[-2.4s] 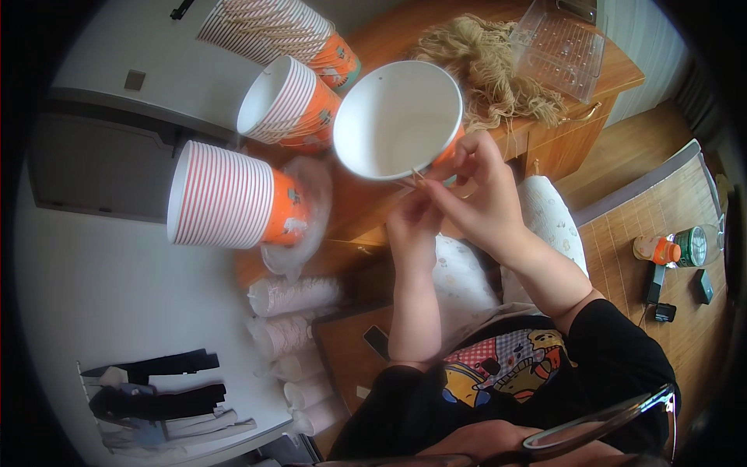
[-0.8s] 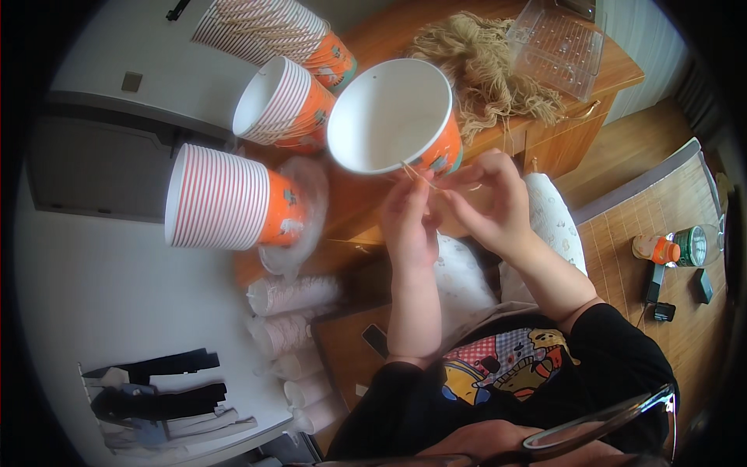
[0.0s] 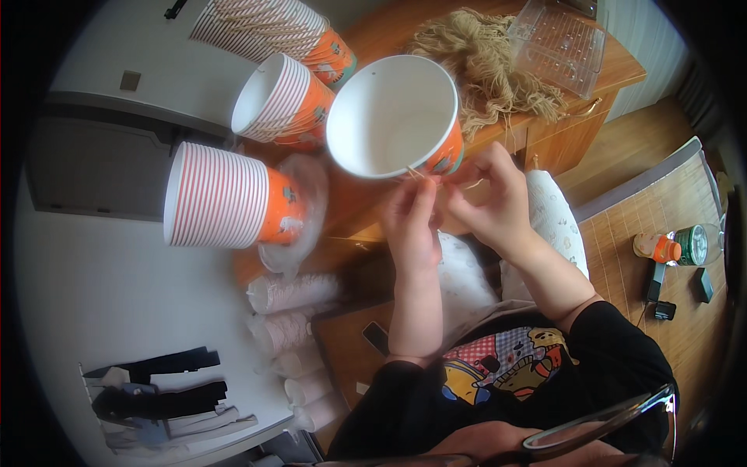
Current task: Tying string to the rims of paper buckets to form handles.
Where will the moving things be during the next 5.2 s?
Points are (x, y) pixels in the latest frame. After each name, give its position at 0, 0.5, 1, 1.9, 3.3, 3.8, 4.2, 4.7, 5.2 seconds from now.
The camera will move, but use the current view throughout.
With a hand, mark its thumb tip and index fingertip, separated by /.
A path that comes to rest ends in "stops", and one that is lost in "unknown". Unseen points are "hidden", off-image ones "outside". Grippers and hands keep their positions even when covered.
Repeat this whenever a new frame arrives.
orange paper bucket with white inside: (394, 120) (396, 118) (395, 120) (396, 120) (397, 120) (467, 261) (455, 318) (388, 137) (404, 130)
piece of beige twine: (416, 174) (425, 176) (434, 167) (447, 179) (455, 219) (453, 308) (442, 296) (425, 222) (404, 146)
left hand: (418, 179)/(430, 181) (418, 186)/(434, 178) (447, 187)/(450, 184) (413, 158)/(424, 153) (422, 153)/(405, 141) (432, 317)/(419, 314) (385, 335)/(389, 323) (356, 249)/(359, 234) (447, 238)/(480, 233)
right hand: (450, 189)/(466, 174) (455, 200)/(468, 177) (460, 199)/(473, 179) (482, 208)/(493, 201) (497, 299)/(498, 302) (570, 218)/(586, 162) (527, 219)/(513, 218) (458, 217)/(440, 199) (423, 219)/(410, 173)

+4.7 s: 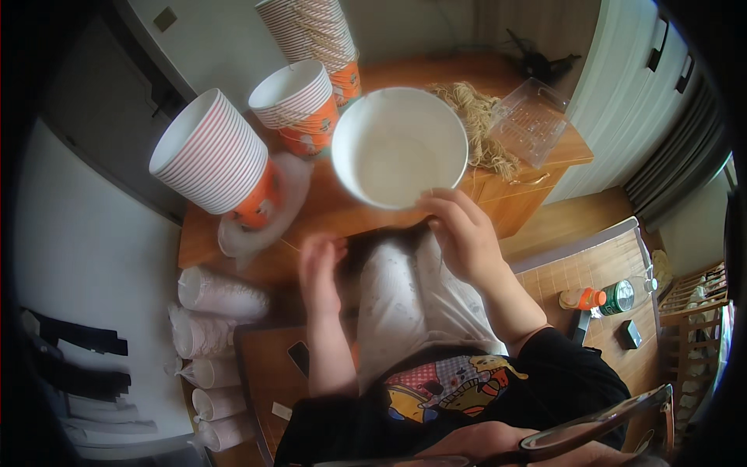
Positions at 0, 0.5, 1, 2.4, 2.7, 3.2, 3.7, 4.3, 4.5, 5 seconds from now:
orange paper bucket with white inside: (399, 148) (411, 148) (409, 150) (415, 151) (418, 155) (403, 155) (381, 156) stops
piece of beige twine: (409, 217) (406, 160) (405, 157) (422, 158) (426, 160) (407, 171) (381, 175) (382, 162) stops
left hand: (326, 243)/(330, 233) (412, 245)/(437, 250) (374, 217)/(393, 211) (417, 220)/(416, 214) (404, 213)/(408, 218) (395, 222)/(401, 226) (385, 215)/(395, 214) (385, 207)/(394, 209) (383, 207)/(392, 208) (384, 214)/(383, 210)
right hand: (431, 222)/(425, 202) (402, 220)/(404, 180) (428, 218)/(418, 185) (421, 218)/(434, 195) (426, 201)/(426, 177) (412, 204)/(402, 191) (395, 200)/(386, 188) (399, 197)/(385, 182) (397, 201)/(380, 185) (396, 206)/(381, 192)

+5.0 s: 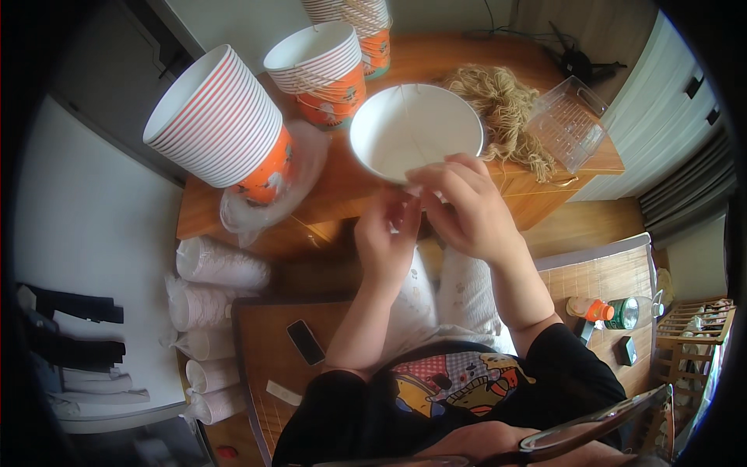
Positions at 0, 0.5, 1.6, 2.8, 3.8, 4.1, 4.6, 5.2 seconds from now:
piece of beige twine: (416, 145) (424, 163) (408, 172) (413, 175) (415, 181) (415, 184) (413, 175) (406, 163)
left hand: (412, 202)/(410, 197) (400, 203)/(407, 202) (407, 192)/(408, 183) (417, 187)/(414, 182) (422, 200)/(417, 183) (419, 205)/(419, 192) (402, 199)/(396, 188) (389, 187)/(388, 180)
right hand: (429, 198)/(416, 181) (433, 238)/(429, 223) (427, 184)/(437, 175) (442, 193)/(446, 183) (437, 205)/(435, 191) (431, 206)/(435, 194) (421, 198)/(417, 187) (412, 192)/(407, 178)

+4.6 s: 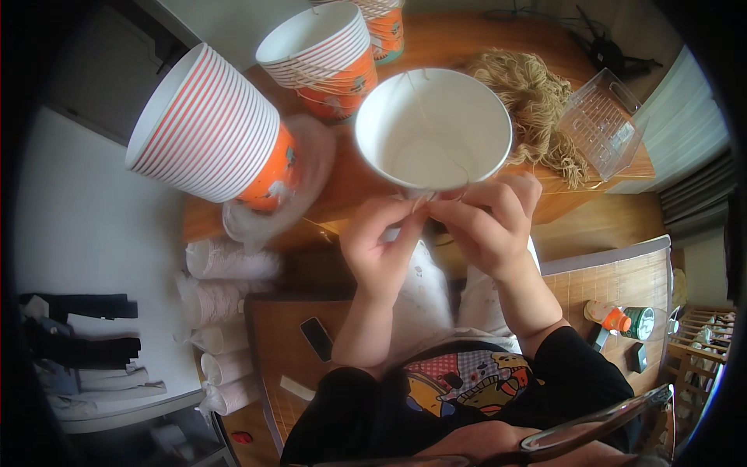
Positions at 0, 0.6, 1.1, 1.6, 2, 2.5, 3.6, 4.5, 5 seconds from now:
piece of beige twine: (433, 187) (426, 177) (427, 179) (426, 180) (429, 187) (427, 188) (437, 185) (447, 188) (450, 186)
left hand: (420, 212)/(413, 201) (405, 203)/(403, 198) (415, 204)/(408, 196) (412, 213)/(408, 197) (416, 223)/(414, 203) (410, 218)/(414, 202) (412, 221)/(412, 209) (422, 209)/(426, 200) (437, 211)/(433, 202)
right hand: (442, 214)/(438, 205) (431, 212)/(426, 199) (433, 211)/(451, 192) (435, 209)/(444, 193) (435, 214)/(434, 205) (436, 216)/(434, 211) (438, 215)/(441, 203) (445, 213)/(469, 200) (451, 218)/(461, 214)

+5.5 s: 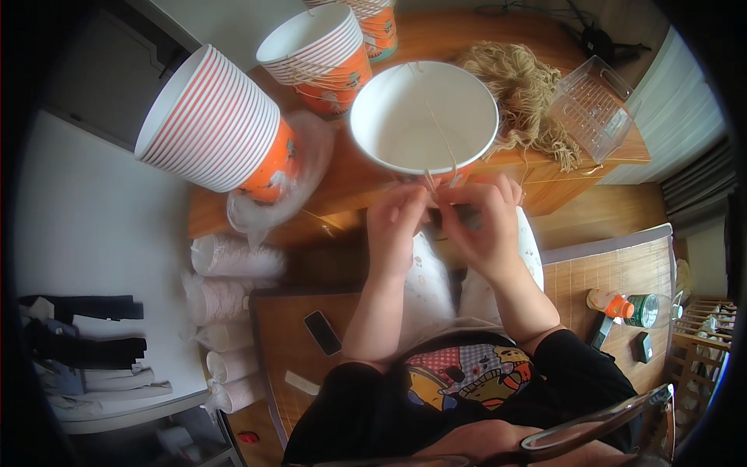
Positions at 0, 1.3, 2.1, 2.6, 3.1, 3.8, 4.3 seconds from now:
left hand: (422, 193)/(429, 186) (424, 191)/(429, 186) (434, 207)/(434, 197) (417, 191)/(431, 193) (424, 189)/(434, 191) (429, 194)/(438, 193) (410, 195)/(428, 192)
right hand: (448, 204)/(456, 195) (444, 209)/(461, 188) (432, 189)/(453, 181) (453, 205)/(473, 193) (447, 204)/(469, 188) (447, 206)/(479, 198) (450, 214)/(474, 204)

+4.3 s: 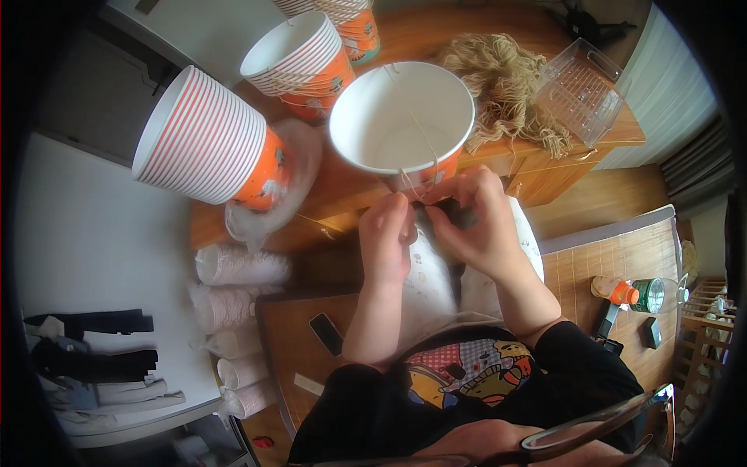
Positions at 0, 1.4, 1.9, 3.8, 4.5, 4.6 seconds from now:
orange paper bucket with white inside: (402, 126) (403, 124) (403, 123) outside (282, 21) (284, 32)
piece of beige twine: (424, 175) (418, 177) (421, 174) (283, 53) (275, 46) (278, 57)
left hand: (396, 194)/(415, 190) (387, 178)/(406, 176) (391, 171)/(402, 179) (241, 69)/(233, 58) (246, 41)/(239, 35) (247, 51)/(239, 46)
right hand: (437, 210)/(459, 198) (447, 222)/(478, 222) (446, 227)/(464, 223) (395, 245)/(392, 226) (404, 225)/(400, 193) (404, 226)/(400, 193)

